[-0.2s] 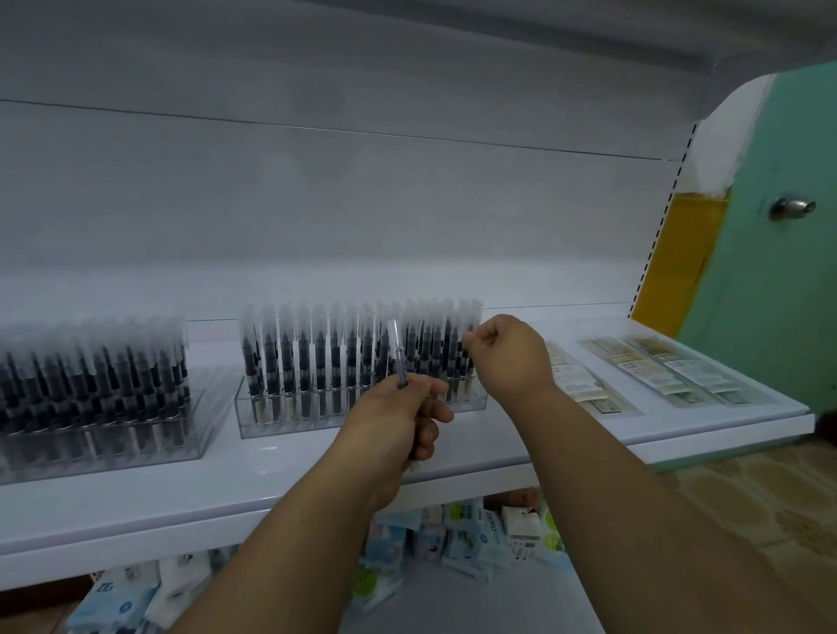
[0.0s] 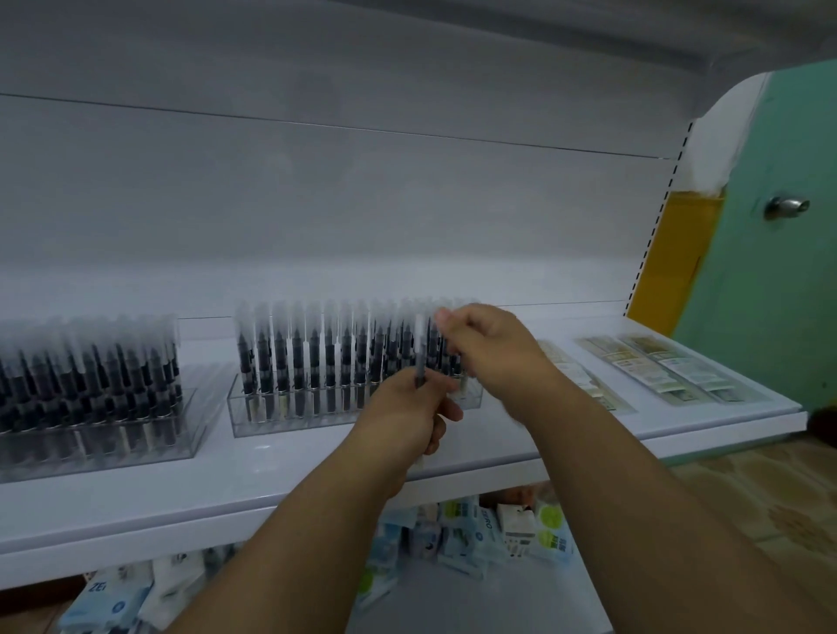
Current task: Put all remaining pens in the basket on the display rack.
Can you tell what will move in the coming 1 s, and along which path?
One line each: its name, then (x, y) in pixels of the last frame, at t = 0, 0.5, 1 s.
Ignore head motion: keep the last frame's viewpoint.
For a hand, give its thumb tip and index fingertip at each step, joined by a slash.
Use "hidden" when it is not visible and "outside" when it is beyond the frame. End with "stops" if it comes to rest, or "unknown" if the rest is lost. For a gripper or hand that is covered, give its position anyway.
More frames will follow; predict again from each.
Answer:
black pen with clear cap: (421, 369) (489, 325) (491, 325)
left hand: (437, 378)/(455, 389) (427, 377)/(428, 382) (413, 384)/(420, 388)
right hand: (441, 307)/(447, 339) (520, 272)/(513, 298) (512, 276)/(511, 293)

